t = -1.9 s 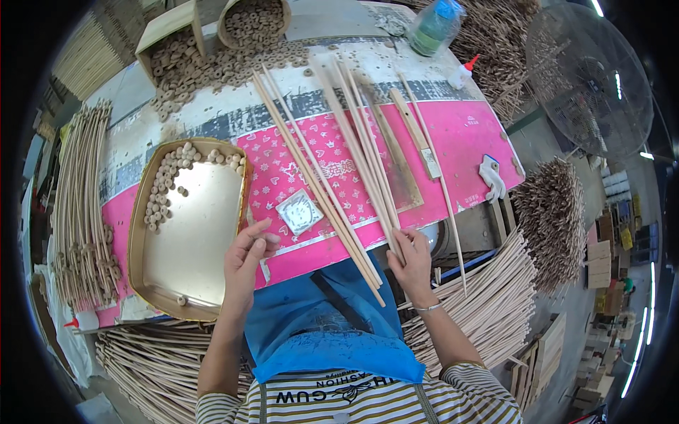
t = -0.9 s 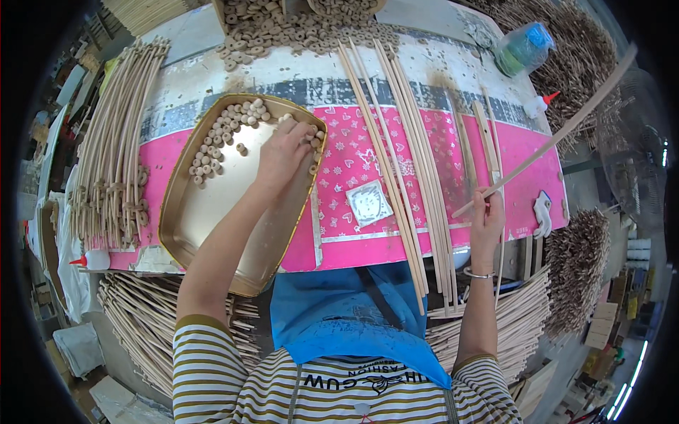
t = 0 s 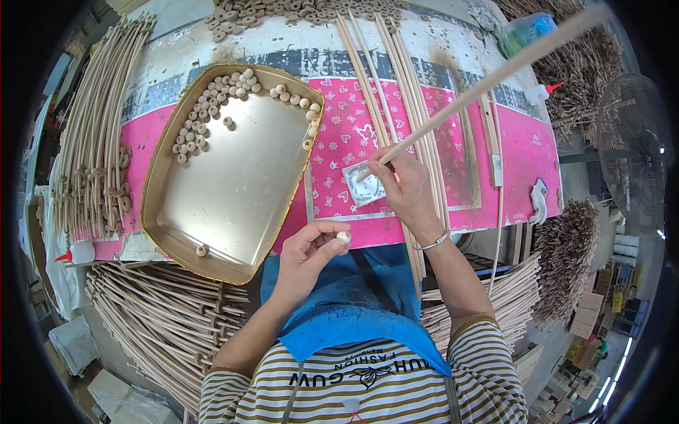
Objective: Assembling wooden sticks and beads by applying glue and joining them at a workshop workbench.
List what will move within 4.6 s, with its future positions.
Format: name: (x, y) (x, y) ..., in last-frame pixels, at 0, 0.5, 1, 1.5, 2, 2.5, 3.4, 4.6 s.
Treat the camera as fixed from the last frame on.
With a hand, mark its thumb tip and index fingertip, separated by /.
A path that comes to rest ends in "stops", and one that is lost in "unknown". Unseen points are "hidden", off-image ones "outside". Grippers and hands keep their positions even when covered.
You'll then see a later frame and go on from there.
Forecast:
long wooden stick: (467, 98) (514, 144) (516, 173) (482, 167) (489, 179) (508, 206) (482, 223) (505, 173)
round wooden bead: (343, 237) (347, 200) (356, 200) (354, 203) (344, 208) (320, 199) hidden hidden
left hand: (341, 240)/(345, 227) (344, 201)/(351, 192) (348, 201)/(357, 189) (348, 208)/(358, 191) (342, 213)/(350, 196) (319, 201)/(326, 183) (312, 116)/(308, 78) (291, 111)/(291, 97)
right hand: (375, 161)/(379, 158) (428, 159)/(422, 158) (442, 176)/(430, 174) (452, 170)/(435, 174) (432, 183)/(420, 183) (386, 197)/(379, 193) (485, 245)/(481, 240) (478, 195)/(474, 189)

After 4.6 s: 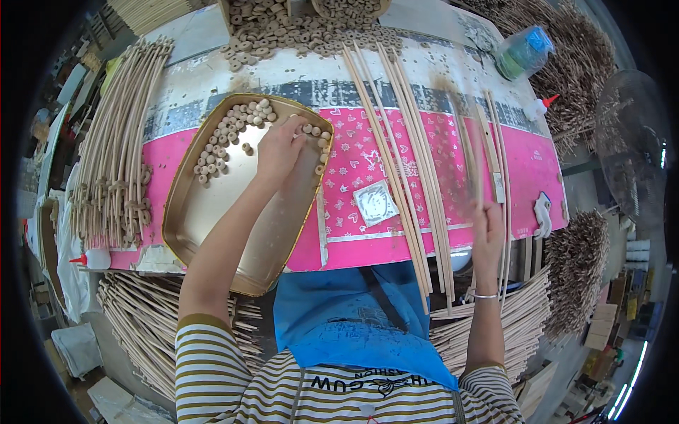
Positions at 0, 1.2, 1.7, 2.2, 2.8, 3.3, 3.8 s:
long wooden stick: (478, 159) (469, 120) (478, 130) (501, 179) (505, 231) (498, 249) (484, 259)
round wooden bead: hidden (361, 223) (360, 215) (366, 212) (364, 214) (372, 218) (363, 203)
left hand: (303, 139)/(302, 125) (361, 225)/(365, 219) (358, 216)/(363, 210) (361, 213)/(370, 204) (360, 215)/(370, 205) (368, 214)/(379, 209) (376, 204)/(378, 189)
right hand: (479, 210)/(475, 205) (383, 177)/(387, 175) (412, 176)/(411, 178) (439, 190)/(433, 188) (429, 217)/(427, 215) (451, 232)/(442, 230) (430, 238)/(420, 235)

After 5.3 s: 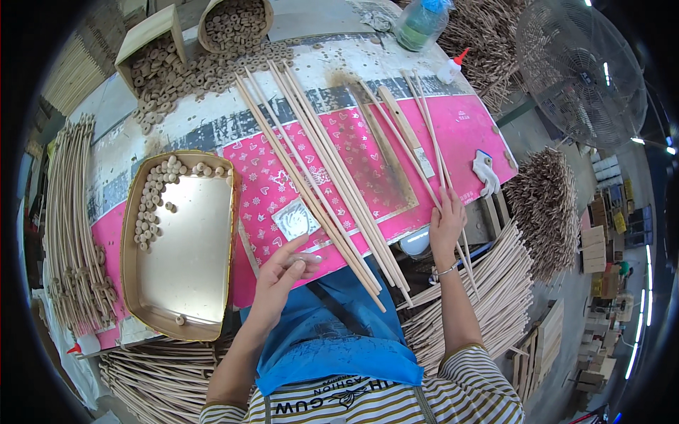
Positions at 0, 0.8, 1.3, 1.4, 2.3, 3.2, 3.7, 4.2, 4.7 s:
long wooden stick: (421, 175) (363, 166) stops
long wooden stick: hidden (374, 81) (466, 103) (466, 101) (392, 125) (421, 173) (434, 212) (429, 242) (356, 257)
round wooden bead: hidden hidden (211, 173) (217, 188) (288, 237) (295, 235) (290, 241) (284, 229) (247, 213)
left hand: (303, 262)/(306, 237) (199, 198)/(197, 180) (216, 177)/(212, 171) (219, 195)/(218, 186) (291, 243)/(288, 231) (299, 240)/(297, 233) (296, 244)/(293, 234) (297, 232)/(289, 209) (250, 217)/(249, 195)
right hand: (435, 208)/(441, 189) (394, 175)/(393, 167) (390, 170)/(386, 173) (393, 172)/(395, 173) (313, 204)/(314, 204) (330, 209)/(326, 213) (328, 233)/(327, 232) (332, 231)/(322, 227) (412, 276)/(410, 261)

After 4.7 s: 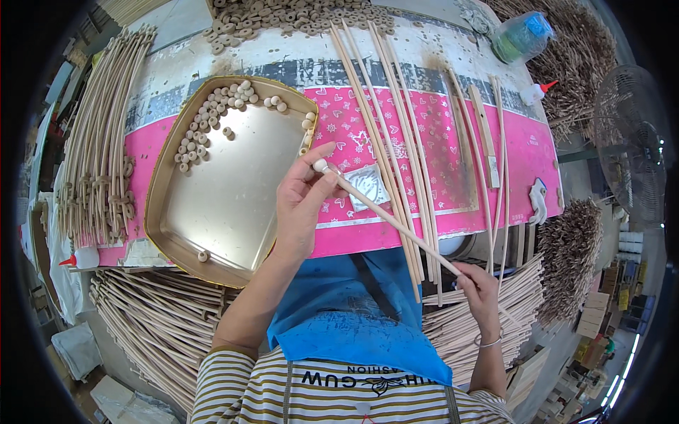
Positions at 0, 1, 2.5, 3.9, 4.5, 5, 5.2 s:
long wooden stick: (419, 243) (453, 214) (397, 224) (471, 175) (481, 153) (519, 186) (518, 175)
round wooden bead: (319, 165) (421, 82) (315, 123) (434, 59) (372, 33) (384, 18) hidden
left hand: (329, 171)/(331, 148) (348, 152)/(346, 121) (295, 110)/(332, 99) (361, 217)/(369, 202) (377, 35)/(375, 22) (372, 41)/(368, 22) (389, 80)/(374, 41)
right hand: (456, 276)/(457, 261) (451, 263)/(437, 261) (434, 270)/(434, 254) (473, 171)/(479, 165) (468, 197)/(471, 187) (473, 204)/(463, 191) (483, 169)/(482, 163)

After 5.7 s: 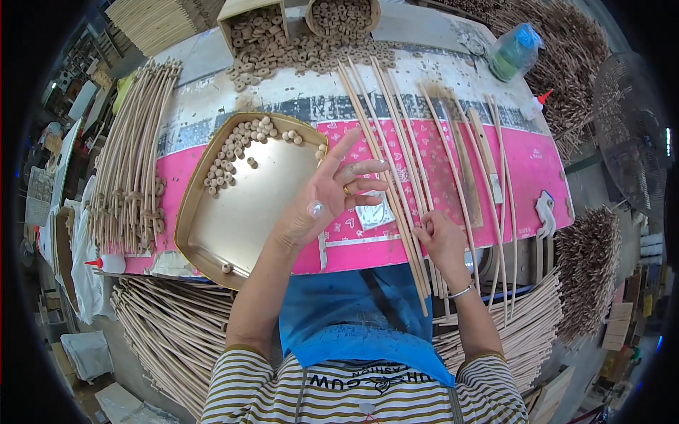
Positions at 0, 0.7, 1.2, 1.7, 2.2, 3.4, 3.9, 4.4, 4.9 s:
long wooden stick: (421, 175) (443, 191) (446, 193) (494, 187) (387, 167) (471, 127) (458, 126) (492, 149) (503, 192)
left hand: (317, 204)/(357, 133) (336, 242)/(358, 186) (345, 248)/(366, 200) (374, 282)/(379, 198) (345, 313)/(381, 238) (369, 238)/(352, 189) (366, 229)/(356, 187) (308, 172)/(307, 157) (321, 158)/(316, 156)
right hand: (417, 231)/(428, 223) (440, 209)/(451, 204) (447, 208)/(452, 207) (546, 126)/(526, 95) (375, 172)/(372, 181) (407, 173)/(407, 174) (394, 179)/(394, 180) (428, 171)/(421, 174) (455, 185)/(442, 189)

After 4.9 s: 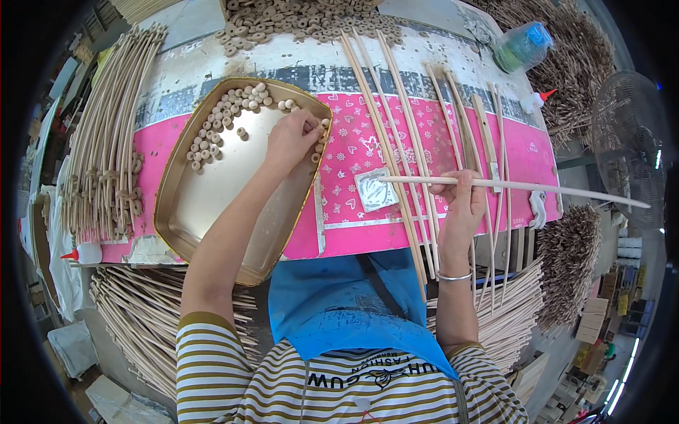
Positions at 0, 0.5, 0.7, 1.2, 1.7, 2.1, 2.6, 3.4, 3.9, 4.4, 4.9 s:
long wooden stick: (515, 185) (519, 155) (508, 146) (529, 194) (506, 199) (499, 202) (495, 225) (413, 210) (476, 182) (474, 176) (474, 176)
long wooden stick: hidden hidden hidden hidden hidden hidden hidden hidden hidden (437, 158) (535, 130)
round wooden bead: hidden (336, 214) (341, 223) (350, 203) (363, 204) (362, 207) (349, 186) (284, 91) hidden hidden hidden
left hand: (318, 131)/(313, 128) (333, 215)/(341, 204) (340, 226)/(345, 216) (348, 204)/(356, 192) (358, 204)/(366, 196) (359, 208)/(368, 199) (353, 189)/(358, 174) (286, 97)/(292, 79) (266, 151)/(270, 134) (291, 122)/(293, 107) (313, 154)/(311, 147)
right hand: (468, 173)/(453, 175) (421, 168)/(419, 169) (413, 171)/(411, 173) (481, 183)/(466, 184) (475, 193)/(458, 194) (471, 195)/(454, 198) (441, 205)/(427, 203) (455, 264)/(453, 258) (480, 190)/(486, 180) (449, 201)/(448, 202) (467, 159)/(465, 159)

